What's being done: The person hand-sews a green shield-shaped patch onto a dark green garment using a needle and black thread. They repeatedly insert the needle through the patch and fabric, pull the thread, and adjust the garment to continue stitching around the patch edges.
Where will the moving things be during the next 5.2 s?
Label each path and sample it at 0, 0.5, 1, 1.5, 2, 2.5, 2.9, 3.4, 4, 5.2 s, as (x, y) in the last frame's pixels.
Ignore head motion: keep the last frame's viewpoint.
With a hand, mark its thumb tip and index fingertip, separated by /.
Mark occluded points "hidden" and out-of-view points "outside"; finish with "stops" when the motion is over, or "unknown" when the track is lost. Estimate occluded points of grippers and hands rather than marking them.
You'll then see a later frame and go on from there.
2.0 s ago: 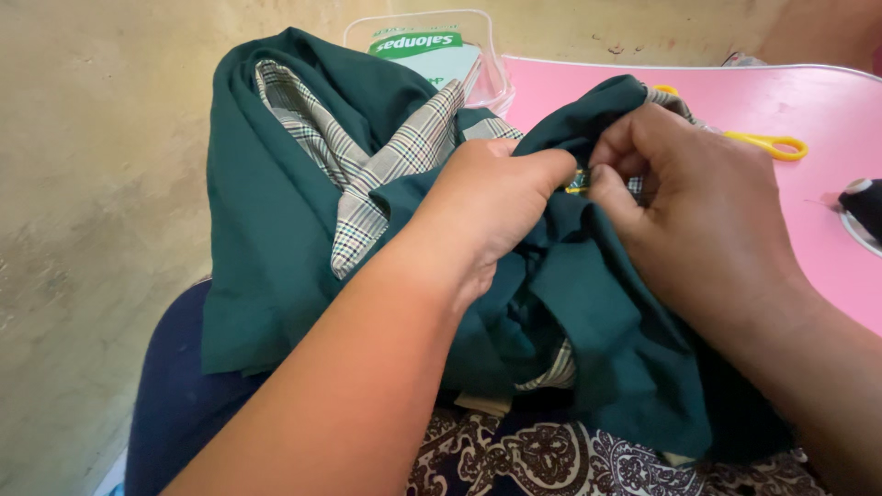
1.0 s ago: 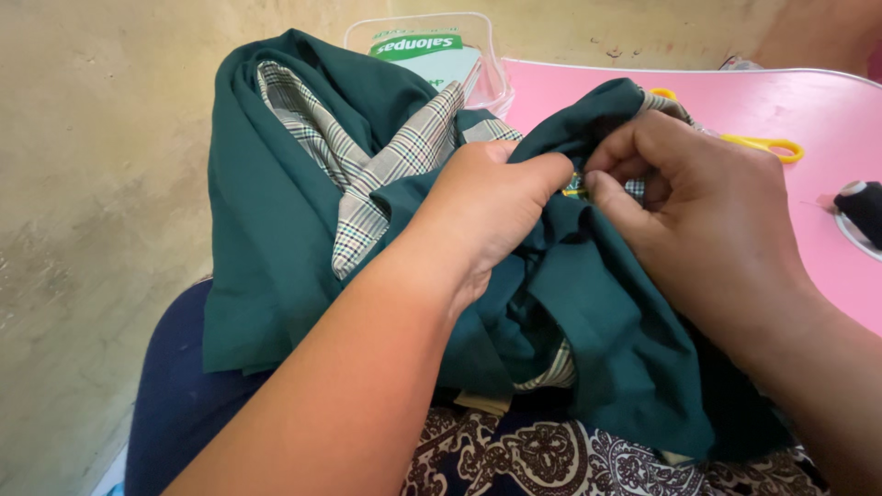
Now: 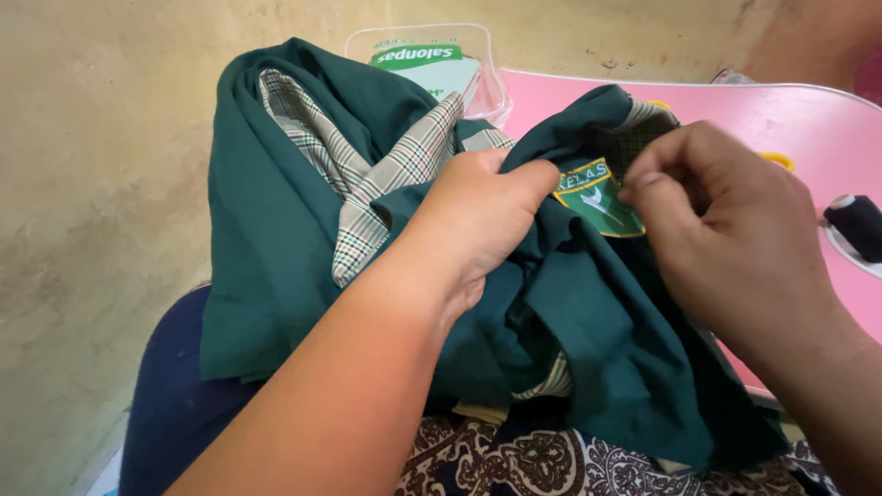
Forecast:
dark green garment with plaid trim: (507, 282) (508, 282) (512, 286) (511, 291) (507, 284) (507, 284) (508, 282) (512, 274) (551, 292) (555, 281)
green shield-shaped patch: (598, 200) (586, 195) (585, 195) (576, 198) (585, 202) (592, 196) (601, 204) (609, 193) (754, 183) (669, 200)
sewing needle with black thread: (620, 180) (587, 172) (595, 186) (582, 209) hidden hidden hidden hidden hidden (657, 142)
left hand: (554, 174)/(565, 187) (561, 173)/(571, 173) (558, 180)/(570, 184) (558, 185)/(565, 184) (545, 163)/(568, 164) (533, 152)/(565, 151) (528, 149)/(560, 163) (528, 123)/(569, 142) (727, 81)/(741, 102) (646, 137)/(625, 166)
right hand: (645, 174)/(649, 181) (598, 184)/(604, 195) (609, 197)/(607, 222) (597, 217)/(596, 232) (597, 200)/(579, 165) (580, 221)/(600, 166) (619, 193)/(622, 157) (662, 142)/(625, 133) (711, 35)/(689, 45) (678, 132)/(680, 152)

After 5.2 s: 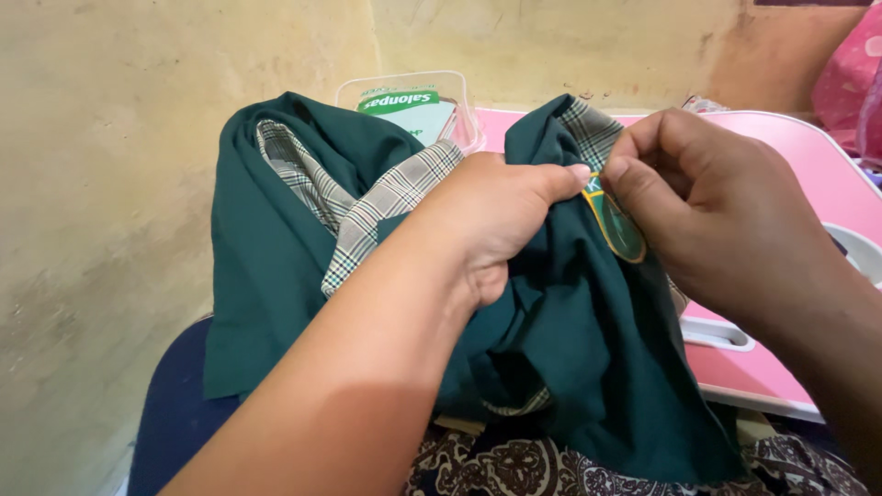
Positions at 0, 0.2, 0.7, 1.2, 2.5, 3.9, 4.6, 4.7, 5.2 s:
dark green garment with plaid trim: (524, 296) (521, 295) (521, 289) (520, 287) (524, 290) (502, 285) (506, 283) (508, 282) (514, 281)
green shield-shaped patch: (616, 220) (612, 217) (616, 209) (614, 216) (610, 213) (556, 189) (600, 191) (597, 193) (589, 200)
sewing needle with black thread: (601, 172) (615, 160) (604, 165) (624, 163) (650, 176) (645, 185) (645, 124) (603, 140) (585, 179)
left hand: (588, 168)/(579, 193) (579, 166)/(586, 180) (578, 158)/(591, 165) (582, 165)/(590, 179) (567, 170)/(573, 182) (508, 167)/(521, 138) (553, 176)/(551, 149) (555, 172)/(553, 148) (562, 174)/(553, 150)
right hand: (615, 164)/(622, 179) (633, 157)/(622, 175) (633, 177)/(620, 166) (657, 158)/(636, 175) (678, 213)/(644, 175) (673, 181)/(665, 174) (662, 123)/(657, 114) (632, 138)/(625, 128) (611, 184)/(604, 181)

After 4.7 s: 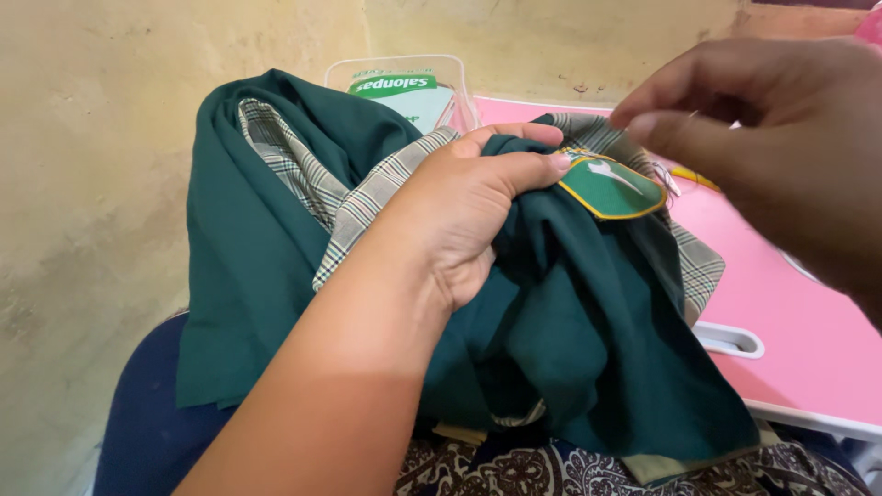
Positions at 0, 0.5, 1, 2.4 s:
sewing needle with black thread: (617, 128) (595, 171) stops
right hand: (651, 125)/(641, 115) (625, 177)/(616, 174) (623, 181)/(617, 177) (618, 171)/(619, 181)

